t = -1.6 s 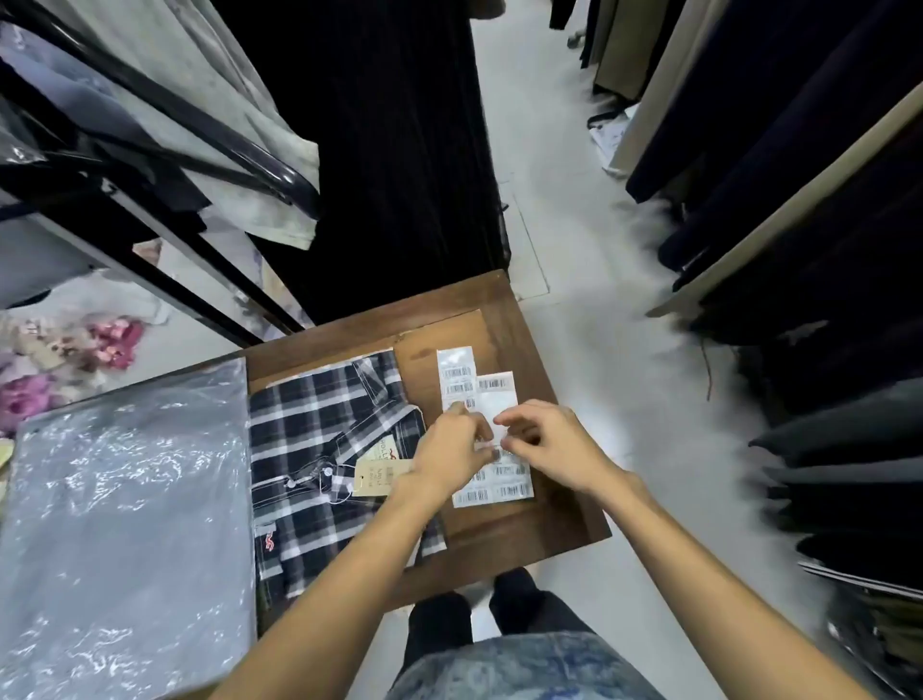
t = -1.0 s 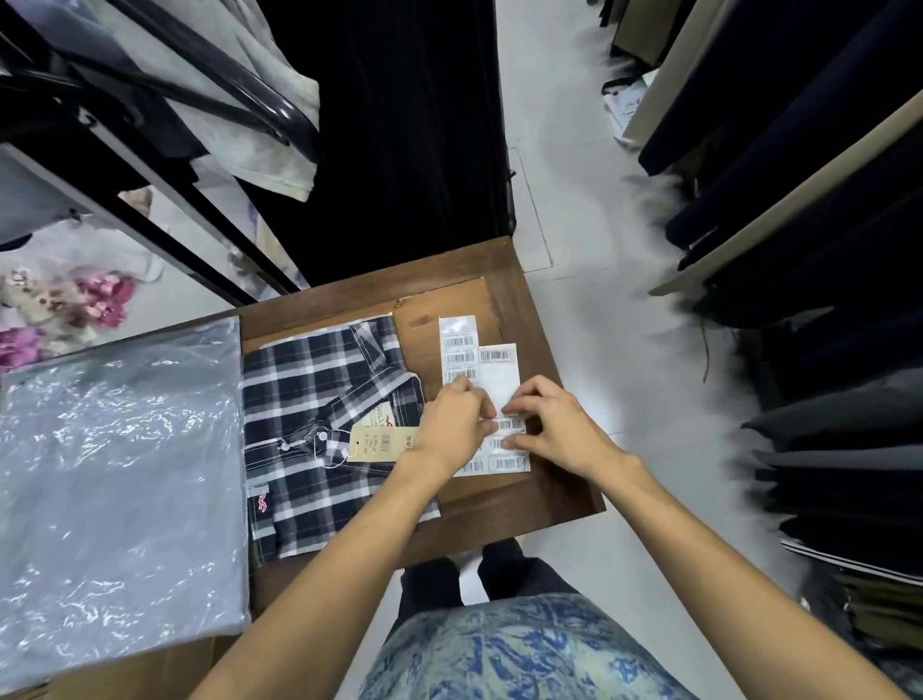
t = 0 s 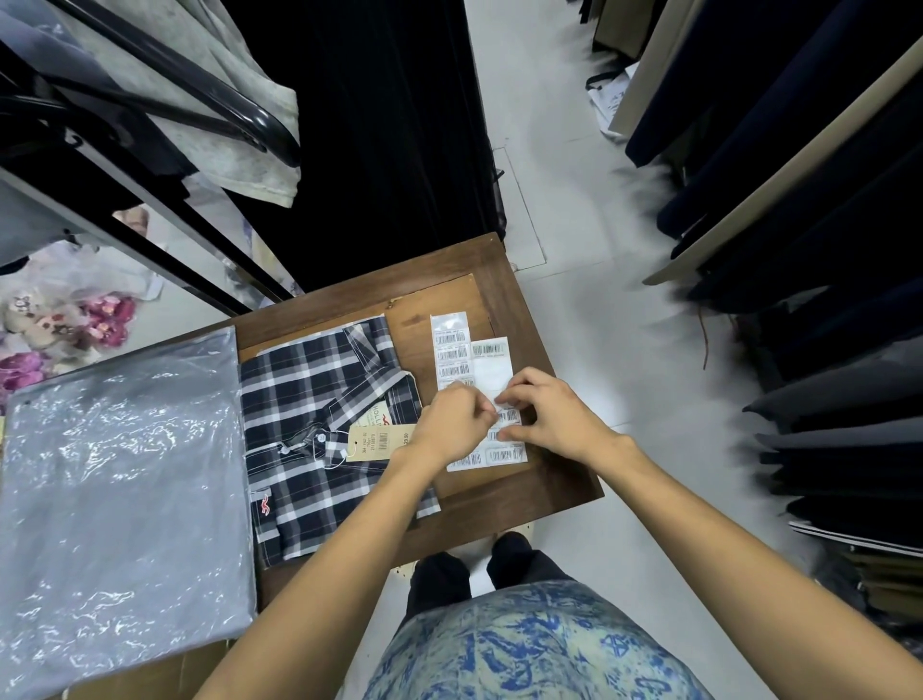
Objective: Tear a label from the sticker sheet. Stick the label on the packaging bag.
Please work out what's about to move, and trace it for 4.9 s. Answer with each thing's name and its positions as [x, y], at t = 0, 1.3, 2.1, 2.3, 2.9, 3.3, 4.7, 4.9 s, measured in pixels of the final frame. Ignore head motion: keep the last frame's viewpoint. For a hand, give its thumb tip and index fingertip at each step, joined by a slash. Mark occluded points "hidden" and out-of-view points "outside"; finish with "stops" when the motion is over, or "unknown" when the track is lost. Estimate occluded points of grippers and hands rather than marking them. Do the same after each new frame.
small white barcode label: [506, 414] [473, 389] [318, 373] [231, 383] outside outside [25, 407] [29, 405]
left hand: [492, 415]/[493, 426] [460, 387]/[444, 384] [301, 380]/[284, 388] [208, 391]/[182, 391] outside outside [12, 417]/outside [14, 412]/outside
right hand: [499, 438]/[499, 404] [479, 402]/[473, 360] [332, 368]/[318, 362] [243, 378]/[227, 372] outside outside/[3, 390] [30, 398]/[44, 388] [37, 397]/[51, 385]

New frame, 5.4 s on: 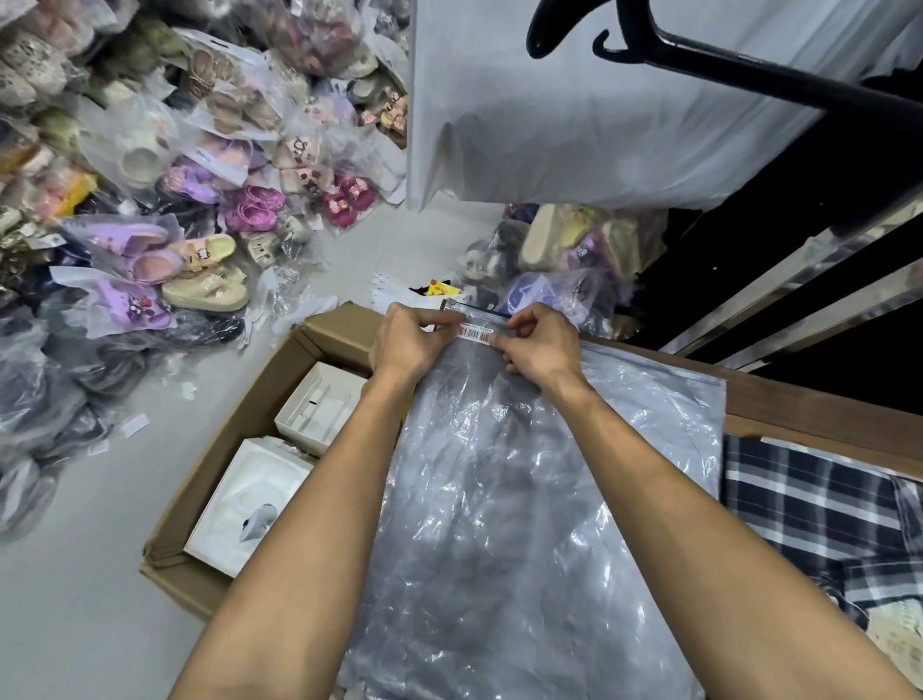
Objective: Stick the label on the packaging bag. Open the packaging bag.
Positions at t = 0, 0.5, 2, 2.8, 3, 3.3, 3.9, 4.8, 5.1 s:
left hand: [463, 321]/[465, 312] [467, 324]/[464, 306] [455, 321]/[463, 316] [448, 331]/[464, 318] [449, 330]/[464, 318] [453, 329]/[466, 320] [450, 323]/[465, 308] [514, 401]/[518, 371] [596, 465]/[563, 424]
right hand: [489, 339]/[507, 329] [463, 316]/[490, 320] [502, 347]/[473, 316] [521, 363]/[491, 321] [520, 360]/[491, 321] [518, 370]/[496, 342] [479, 359]/[464, 333] [600, 440]/[604, 405] [617, 470]/[617, 428]

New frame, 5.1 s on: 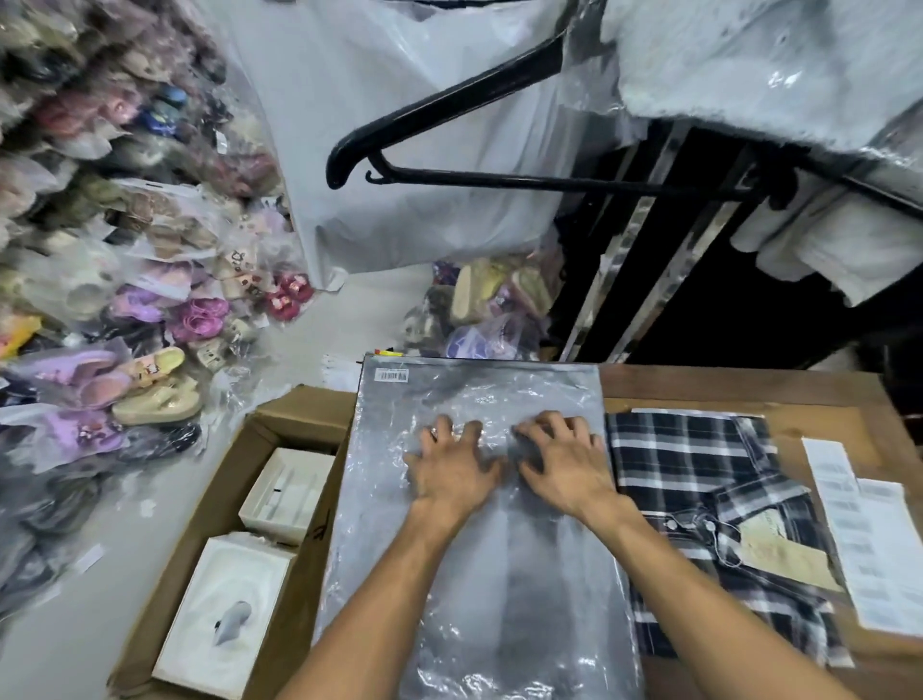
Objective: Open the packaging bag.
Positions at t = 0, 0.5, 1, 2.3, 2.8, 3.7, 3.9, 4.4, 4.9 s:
small white barcode label: [391, 375] [391, 375] [454, 351] [578, 419] [588, 422] [644, 420] [666, 429] [776, 482] [776, 482]
translucent gray plastic packaging bag: [479, 527] [456, 521] [424, 508] [422, 496] [422, 500] [427, 510] [429, 512] [416, 514] [426, 516]
folded plaid shirt: [714, 520] [714, 520] [714, 520] [714, 520] [714, 520] [714, 520] [714, 520] [703, 547] [689, 538]
left hand: [503, 458]/[476, 434] [594, 515]/[564, 461] [538, 581]/[555, 494] [557, 595]/[551, 529] [589, 528]/[571, 544] [563, 482]/[536, 505] [544, 454]/[522, 482] [572, 516]/[557, 524] [583, 523]/[575, 537]
right hand: [521, 459]/[517, 427] [692, 554]/[670, 500] [702, 574]/[680, 509] [692, 619]/[635, 528] [622, 537]/[610, 523] [600, 516]/[602, 500] [600, 509]/[594, 513] [632, 614]/[608, 583] [592, 522]/[589, 521]

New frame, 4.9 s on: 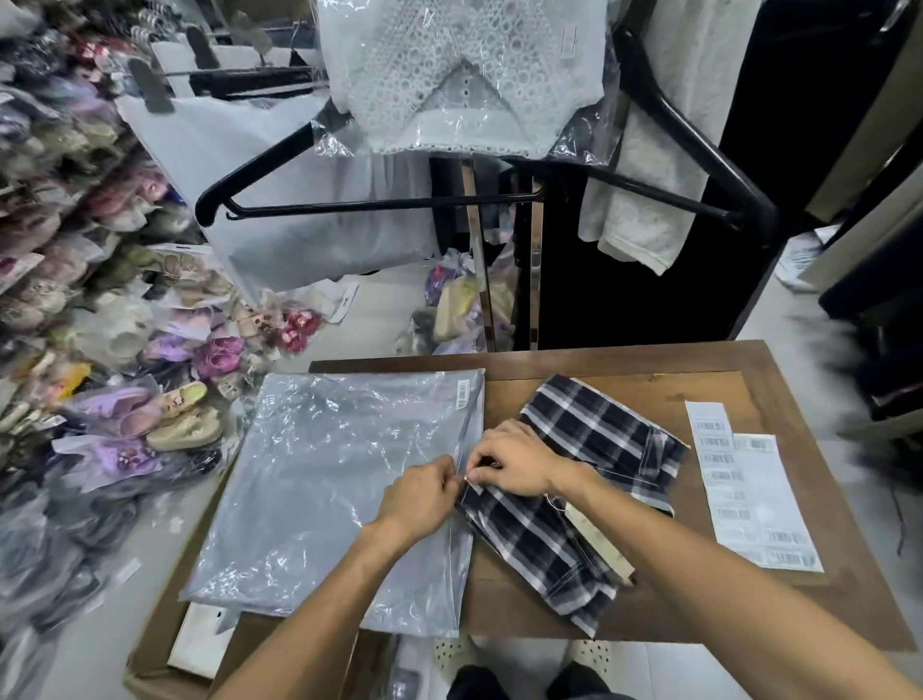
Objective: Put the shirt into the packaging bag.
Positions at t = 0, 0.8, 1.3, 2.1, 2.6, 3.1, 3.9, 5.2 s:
translucent gray plastic packaging bag: [353, 488] [354, 486] [357, 486] [358, 489] [356, 488] [361, 482] [376, 490] [374, 485]
folded plaid shirt: [573, 494] [579, 493] [575, 489] [561, 486] [545, 497] [506, 490] [463, 490] [385, 501]
left hand: [457, 476]/[449, 487] [464, 480]/[459, 492] [460, 480]/[453, 493] [473, 480]/[465, 494] [474, 469]/[470, 489] [489, 464]/[484, 482] [501, 479]/[499, 485] [501, 486]/[500, 490]
right hand: [467, 475]/[470, 477] [474, 514]/[514, 498] [467, 497]/[495, 501] [527, 455]/[529, 422] [577, 436]/[596, 413] [575, 451]/[603, 432] [553, 471]/[561, 455] [529, 430]/[480, 459]

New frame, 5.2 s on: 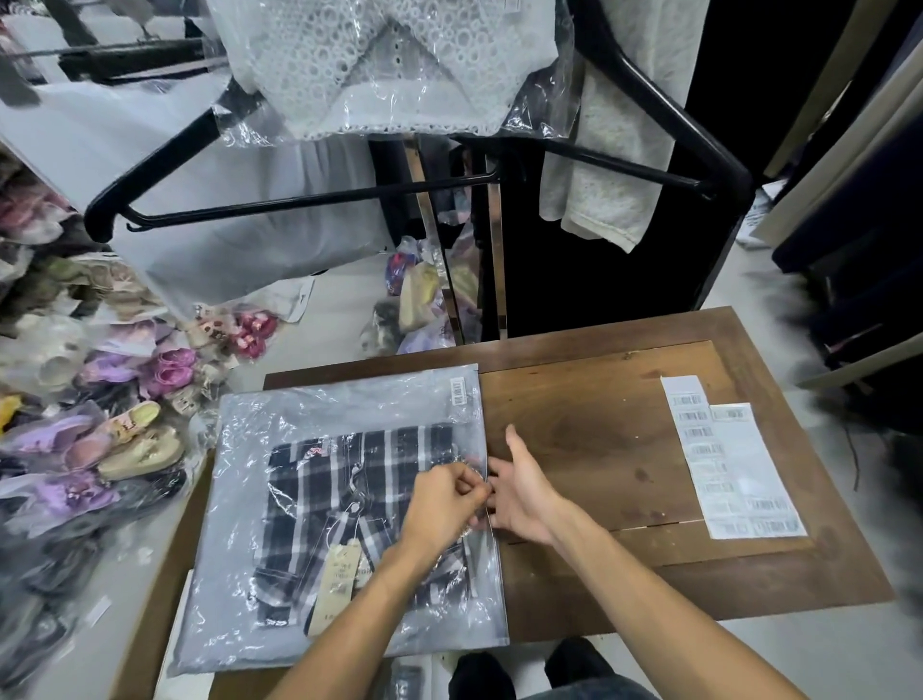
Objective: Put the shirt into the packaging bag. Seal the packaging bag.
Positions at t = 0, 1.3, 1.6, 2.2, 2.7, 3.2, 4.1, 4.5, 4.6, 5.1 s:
left hand: [484, 490]/[483, 494] [453, 390]/[455, 374] [448, 397]/[467, 364] [450, 398]/[467, 356] [472, 499]/[471, 429] [472, 501]/[473, 425] [478, 508]/[487, 456] [484, 573]/[482, 478] [480, 582]/[484, 480] [486, 573]/[495, 471]
right hand: [507, 427]/[458, 462] [473, 364]/[478, 388] [473, 372]/[478, 394] [482, 425]/[481, 439] [478, 416]/[480, 435] [477, 430]/[484, 442] [491, 488]/[490, 505] [485, 495]/[488, 520] [488, 506]/[491, 528] [501, 543]/[502, 554]

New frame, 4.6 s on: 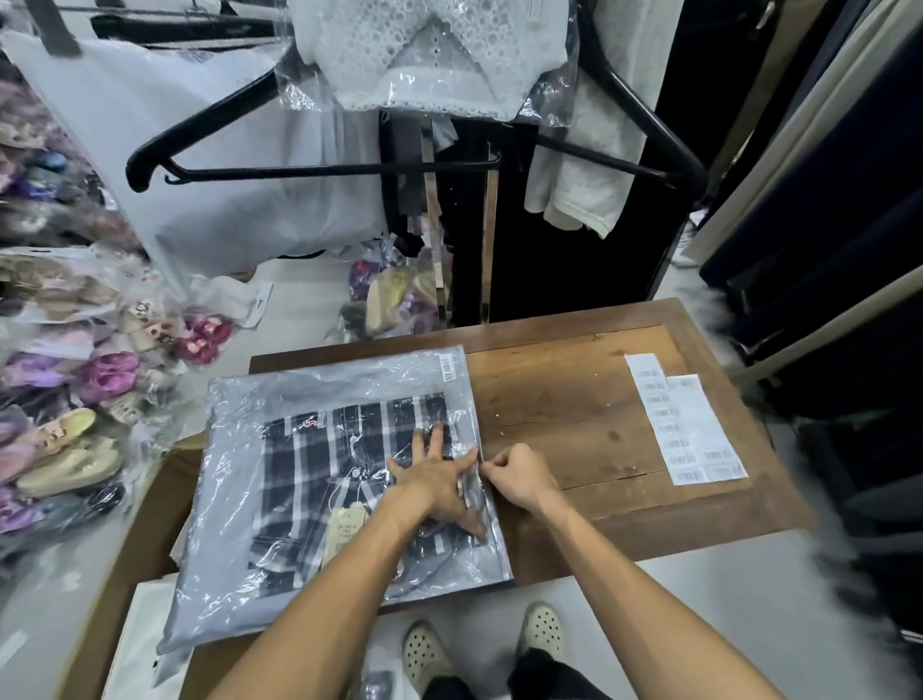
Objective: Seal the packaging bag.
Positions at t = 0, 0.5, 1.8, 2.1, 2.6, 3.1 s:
small white barcode label: [447, 367] [447, 367] [447, 367] [448, 332] [393, 378] [395, 369]
translucent gray plastic packaging bag: [343, 483] [351, 461] [379, 423] [389, 477] [482, 512] [493, 491]
folded plaid shirt: [363, 488] [363, 488] [393, 431] [416, 470] [497, 485] [495, 463]
left hand: [481, 532]/[477, 445] [485, 525]/[487, 436] [479, 418]/[497, 396] [461, 412]/[467, 391] [481, 450]/[469, 420] [484, 467]/[458, 421]
right hand: [484, 465]/[488, 483] [497, 497]/[498, 509] [478, 503]/[469, 480] [499, 478]/[509, 464] [506, 417]/[527, 402] [527, 460]/[545, 415]

